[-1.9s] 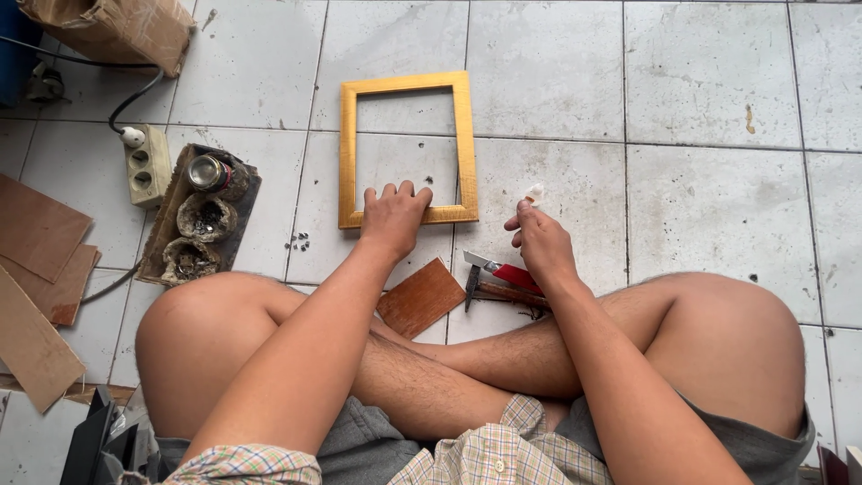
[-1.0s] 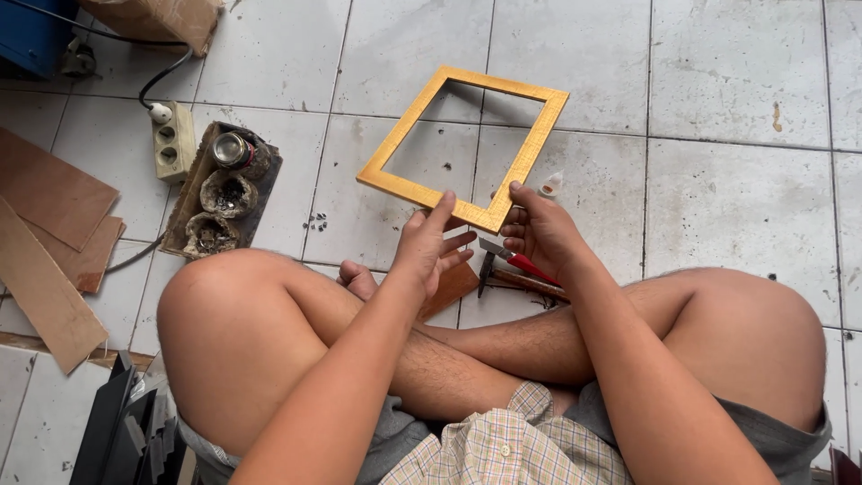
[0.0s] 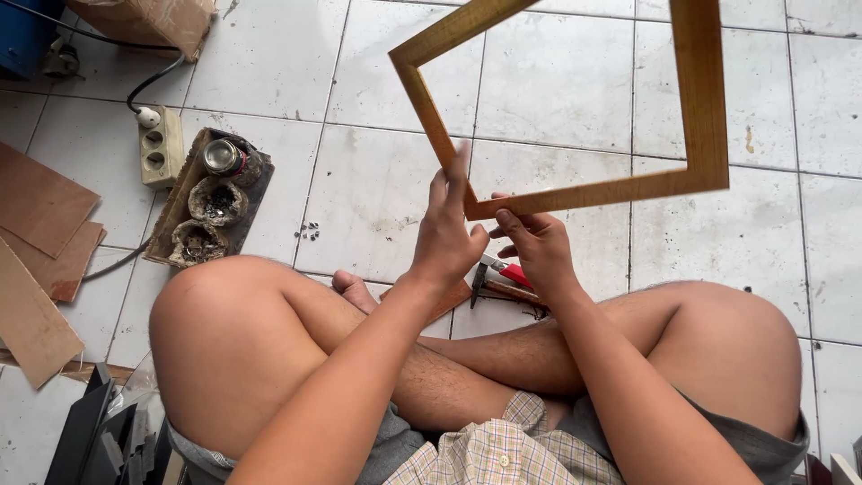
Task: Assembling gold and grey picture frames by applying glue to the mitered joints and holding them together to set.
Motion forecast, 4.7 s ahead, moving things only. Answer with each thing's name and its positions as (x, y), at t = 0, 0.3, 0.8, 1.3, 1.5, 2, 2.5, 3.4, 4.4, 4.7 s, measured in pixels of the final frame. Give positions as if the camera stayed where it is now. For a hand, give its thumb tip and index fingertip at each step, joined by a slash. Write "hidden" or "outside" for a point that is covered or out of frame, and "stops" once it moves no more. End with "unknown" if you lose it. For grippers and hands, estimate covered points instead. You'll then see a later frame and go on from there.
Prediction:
gold picture frame with grey back: (566, 92) (594, 143) (563, 160) (549, 195) (552, 201) (557, 216) (560, 218) (559, 219) (556, 213) (553, 208)
small white glue bottle: (546, 199) (546, 199) (546, 199) (548, 203) (529, 221) (524, 222) (522, 221) (520, 220) (530, 214) (534, 199)
left hand: (477, 224)/(463, 143) (487, 218)/(478, 186) (481, 224)/(473, 196) (479, 231)/(476, 203) stops
right hand: (497, 211)/(495, 202) (487, 230)/(496, 208) (579, 215)/(596, 192) (542, 198)/(535, 195) (520, 235)/(520, 221) (514, 235)/(510, 220) (512, 232)/(510, 217) (506, 229)/(507, 222) (517, 223)/(515, 207) (518, 211)/(517, 193)

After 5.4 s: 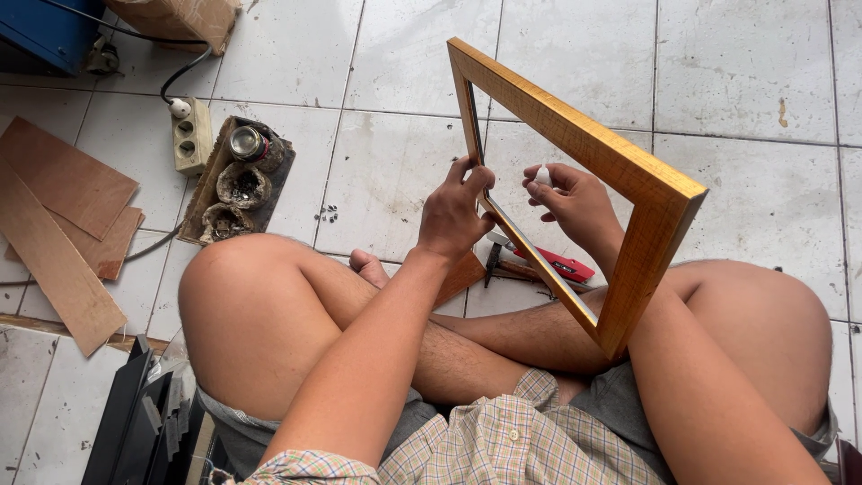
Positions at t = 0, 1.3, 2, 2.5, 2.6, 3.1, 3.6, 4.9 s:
gold picture frame with grey back: (563, 190) (380, 244) stops
small white glue bottle: (543, 178) (558, 172) (550, 174) (551, 174) (551, 174) (553, 173) (558, 171) (596, 165)
left hand: (489, 213)/(487, 187) (524, 200)/(491, 161) stops
right hand: (528, 187)/(529, 172) (539, 183)/(540, 176) (531, 185)/(534, 182) (532, 183)/(535, 183) (532, 183)/(534, 183) (534, 178)/(536, 184) (538, 178)/(542, 184) (591, 175)/(594, 160)

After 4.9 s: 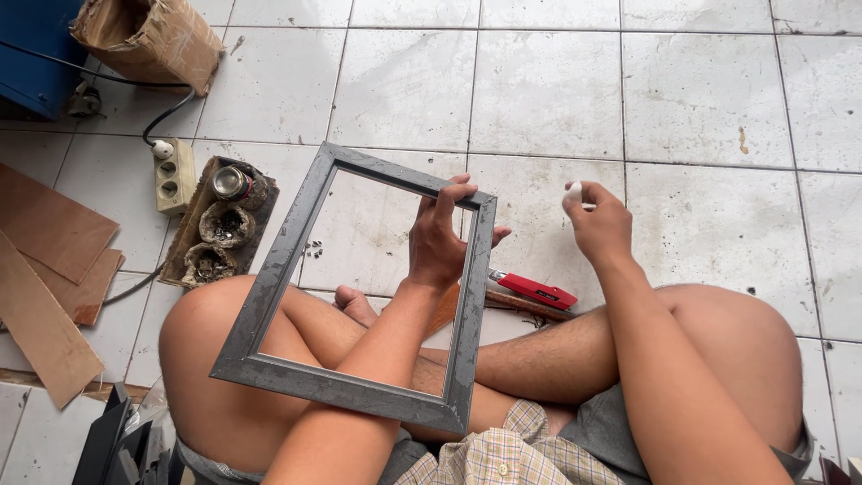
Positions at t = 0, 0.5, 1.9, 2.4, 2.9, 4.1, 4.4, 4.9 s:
gold picture frame with grey back: (365, 284) (367, 288) (372, 286) (374, 287) (373, 288) (530, 76) (498, 125) (481, 123)
small white glue bottle: (572, 197) (563, 216) stops
left hand: (508, 231)/(474, 192) (510, 230)/(473, 192) (516, 237)/(484, 195) (513, 233)/(483, 195) (501, 226)/(486, 199) (446, 168)/(411, 170) (426, 169)/(427, 169) (419, 168)/(420, 168)
right hand: (569, 205)/(571, 191) (601, 208)/(601, 180) (530, 185)/(534, 188) (506, 186)/(522, 213) (490, 195)/(512, 202) (543, 174)/(525, 163) (584, 166)/(524, 158) (564, 185)/(546, 221)

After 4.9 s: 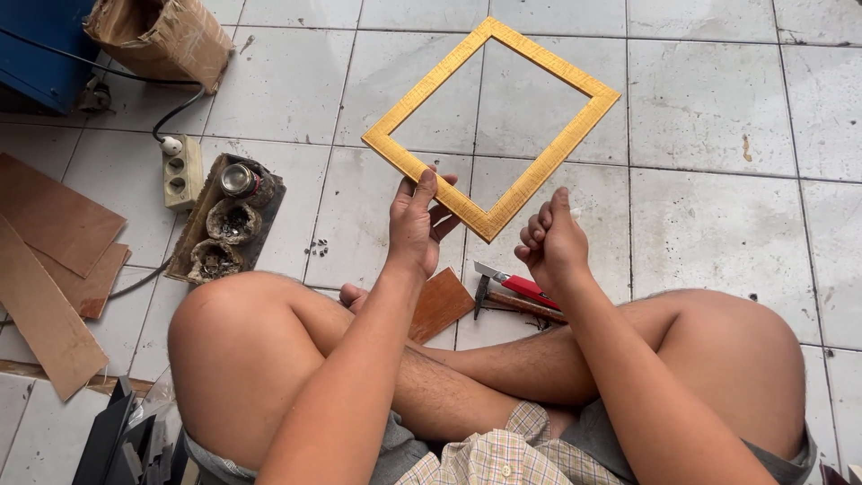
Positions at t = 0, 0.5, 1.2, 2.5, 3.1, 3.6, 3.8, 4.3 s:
gold picture frame with grey back: (490, 128) (496, 137) (520, 131) (447, 166) (514, 95) (496, 83) (510, 98) (512, 93)
left hand: (429, 170)/(428, 171) (435, 176)/(434, 175) (449, 176)/(448, 176) (328, 175)/(364, 198) (487, 191)/(494, 171) (404, 151)/(427, 157) (410, 150)/(432, 166) (406, 149)/(425, 161)
right hand: (571, 190)/(552, 225) (502, 207)/(510, 188) (572, 172)/(559, 177) (558, 192)/(528, 174) (544, 186)/(537, 170) (571, 172)/(542, 158) (552, 184)/(537, 179) (538, 192)/(529, 191)

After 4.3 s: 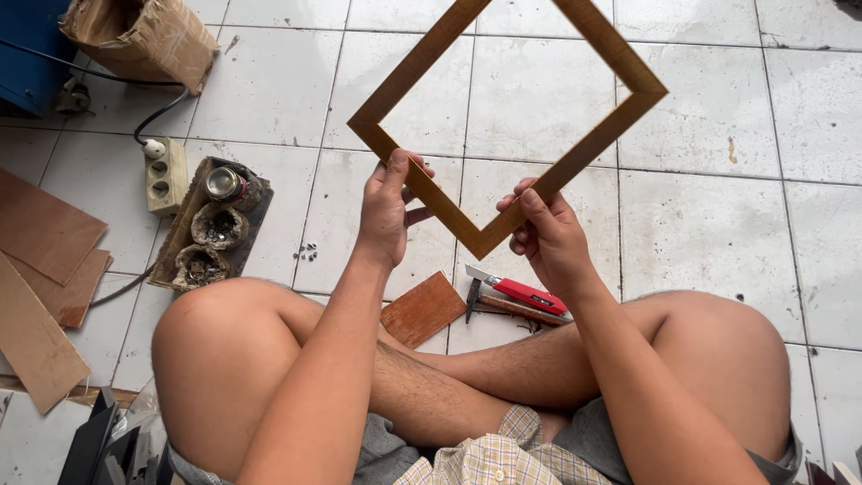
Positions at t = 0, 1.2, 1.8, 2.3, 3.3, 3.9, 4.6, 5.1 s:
gold picture frame with grey back: (505, 94) (534, 190) (538, 212) (559, 238) stops
small white glue bottle: (562, 222) (562, 222) (555, 214) (508, 240) stops
left hand: (399, 149)/(418, 162) (473, 231)/(458, 206) (478, 242)/(467, 214) (479, 245)/(475, 219) stops
right hand: (531, 193)/(522, 192) (496, 249)/(478, 220) (546, 216)/(546, 210) (503, 254)/(500, 241) (496, 248)/(497, 236) stops

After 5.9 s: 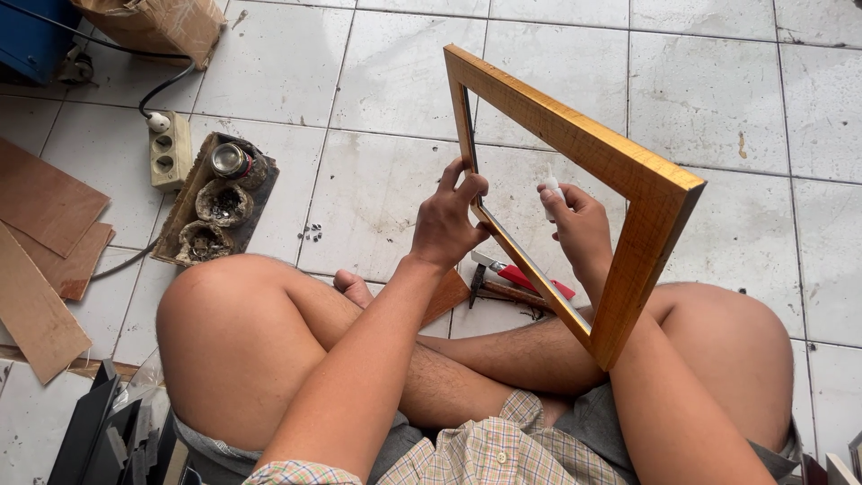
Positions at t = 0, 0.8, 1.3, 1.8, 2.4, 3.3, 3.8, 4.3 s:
gold picture frame with grey back: (559, 195) (575, 181) (501, 180) (392, 254) stops
small white glue bottle: (551, 197) (548, 198) (539, 207) (542, 200) (542, 209) (541, 208) (545, 205) (564, 211)
left hand: (487, 223)/(481, 195) (482, 223)/(482, 196) (482, 216)/(470, 181) (516, 230)/(482, 194) stops
right hand: (547, 192)/(543, 189) (541, 195)/(536, 194) (536, 193)/(532, 186) (526, 201)/(524, 201) (524, 211)/(527, 216) (524, 209)/(528, 216) (527, 205)/(531, 210) (561, 221)/(562, 204)

